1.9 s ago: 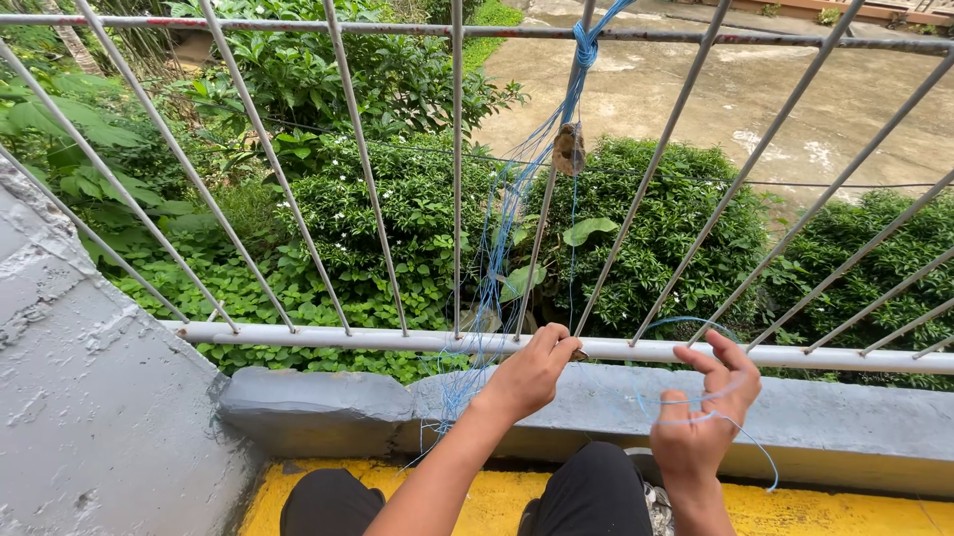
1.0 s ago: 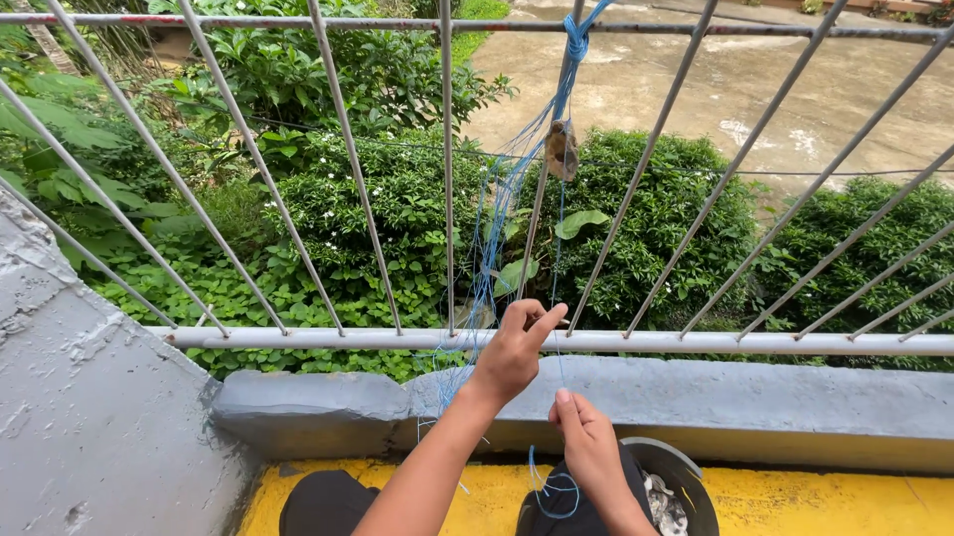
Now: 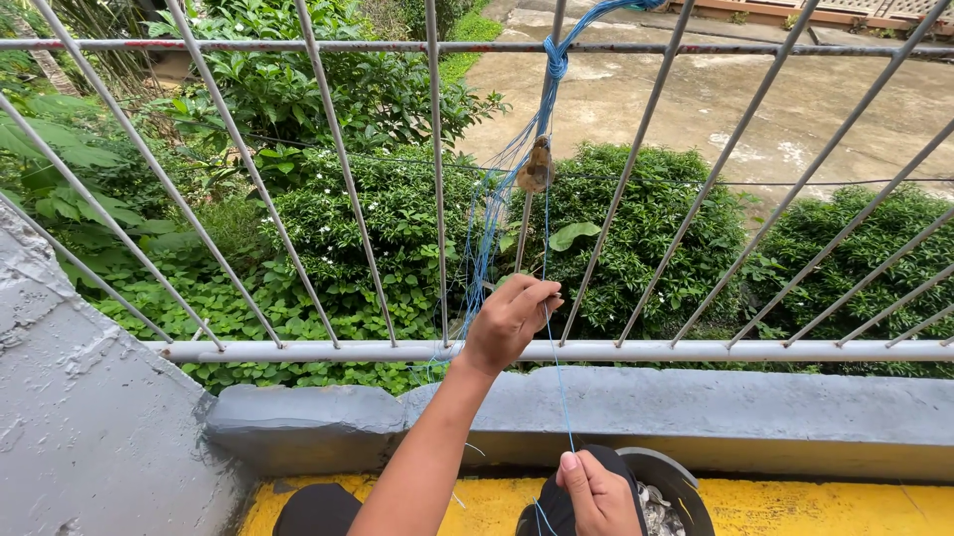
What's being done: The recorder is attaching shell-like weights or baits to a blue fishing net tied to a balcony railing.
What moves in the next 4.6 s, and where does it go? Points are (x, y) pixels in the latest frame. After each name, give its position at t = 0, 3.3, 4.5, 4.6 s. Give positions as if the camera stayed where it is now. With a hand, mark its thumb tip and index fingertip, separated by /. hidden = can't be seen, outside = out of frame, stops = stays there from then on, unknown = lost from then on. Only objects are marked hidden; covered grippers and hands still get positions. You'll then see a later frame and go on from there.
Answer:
thin blue string: (559, 372) (539, 323) (547, 342) (547, 341)
brownish oyster shell: (540, 302) (514, 298) hidden hidden
left hand: (557, 304)/(555, 286) (529, 293)/(528, 285) (539, 309)/(546, 293) (538, 310)/(543, 293)
right hand: (570, 454)/(568, 488) outside/(695, 503) (556, 373)/(547, 382) (554, 370)/(545, 381)

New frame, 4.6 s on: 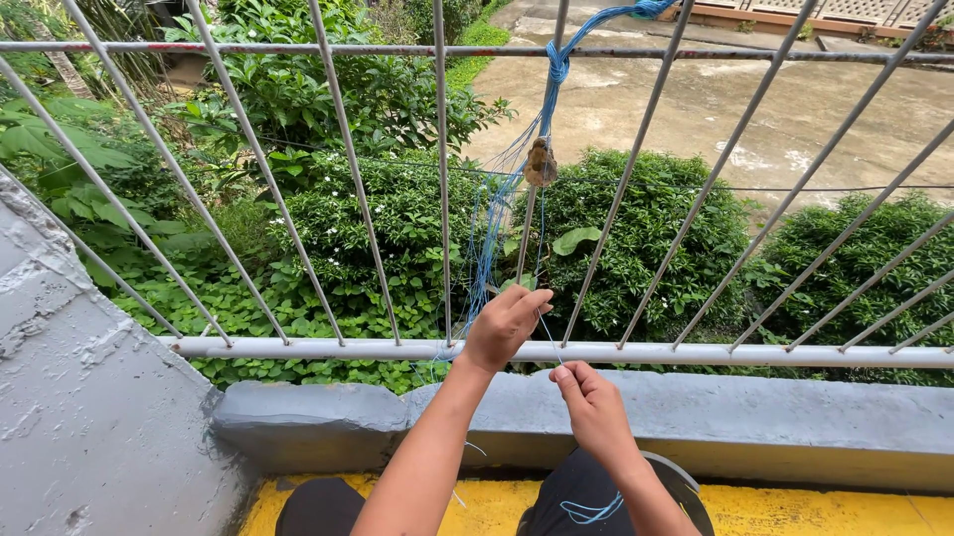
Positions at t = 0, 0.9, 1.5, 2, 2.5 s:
thin blue string: (553, 339) (550, 264) (529, 269) (521, 264) (533, 252)
left hand: (544, 308)/(549, 291) (529, 288)/(534, 296) (522, 282)/(523, 286) (503, 270)/(508, 274) (519, 268)/(519, 270)
right hand: (560, 368)/(551, 379) (582, 247)/(585, 244) (518, 279)/(515, 281) (521, 269)/(511, 265) (532, 257)/(528, 268)

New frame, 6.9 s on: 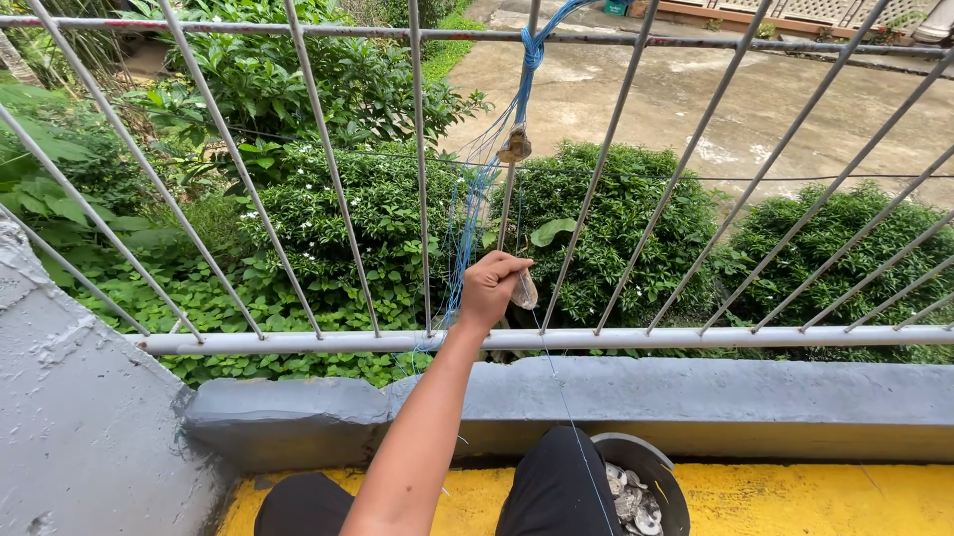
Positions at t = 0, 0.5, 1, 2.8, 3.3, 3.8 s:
thin blue string: (549, 354) (527, 359) (481, 354) (495, 360) (504, 373) (487, 363)
brownish oyster shell: (523, 289) (507, 270) (495, 279) stops
pale oyster shell: hidden hidden hidden hidden (597, 393) (522, 378)
left hand: (519, 271)/(530, 260) (521, 278)/(513, 258) (487, 368)/(493, 371) (497, 382)/(505, 390) (503, 400)/(506, 412) (486, 402)/(490, 401)

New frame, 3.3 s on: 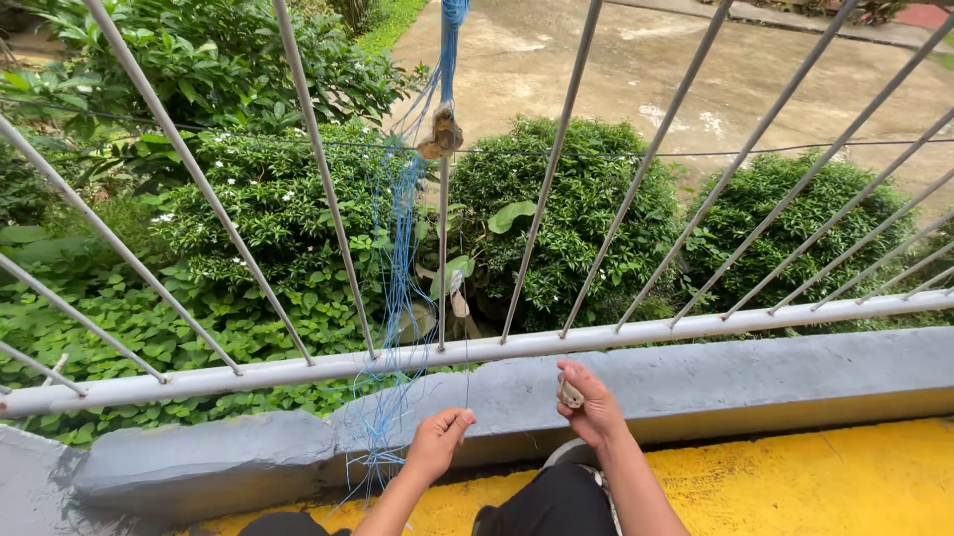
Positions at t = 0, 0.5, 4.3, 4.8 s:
thin blue string: (468, 380) (449, 372) (564, 370) (481, 330)
pale oyster shell: (569, 393) (488, 389) (394, 448) (435, 462)
left hand: (470, 410)/(474, 422) (450, 417)/(455, 413) (395, 432)/(407, 415) (436, 458)/(427, 440)
right hand: (577, 367)/(570, 357) (500, 381)/(499, 378) outside/(497, 534) (451, 408)/(451, 412)

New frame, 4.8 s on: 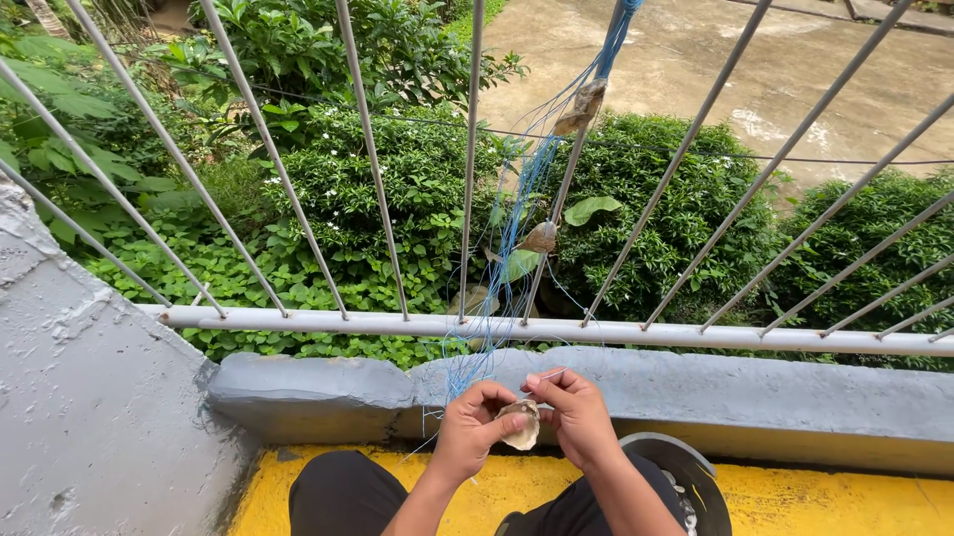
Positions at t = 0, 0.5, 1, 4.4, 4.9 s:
thin blue string: (574, 310) (647, 312) (603, 323) (554, 435) (554, 440)
pale oyster shell: (519, 424) (531, 405) (524, 413) (548, 408) (543, 417)
left hand: (520, 420)/(513, 403) (530, 400)/(523, 388) (527, 415)/(528, 390) (547, 398)/(549, 388) (556, 409)/(547, 396)

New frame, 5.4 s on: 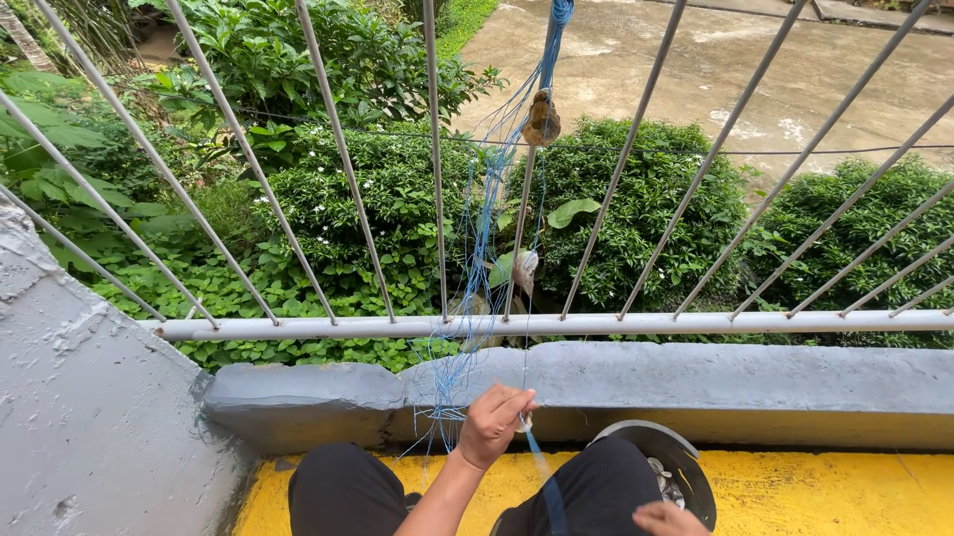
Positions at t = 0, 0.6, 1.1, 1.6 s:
thin blue string: (528, 390) (534, 370) (531, 367) (529, 377)
right hand: (644, 518)/(627, 485) (539, 370)/(534, 373) (540, 372)/(531, 368) (556, 366)/(550, 360)

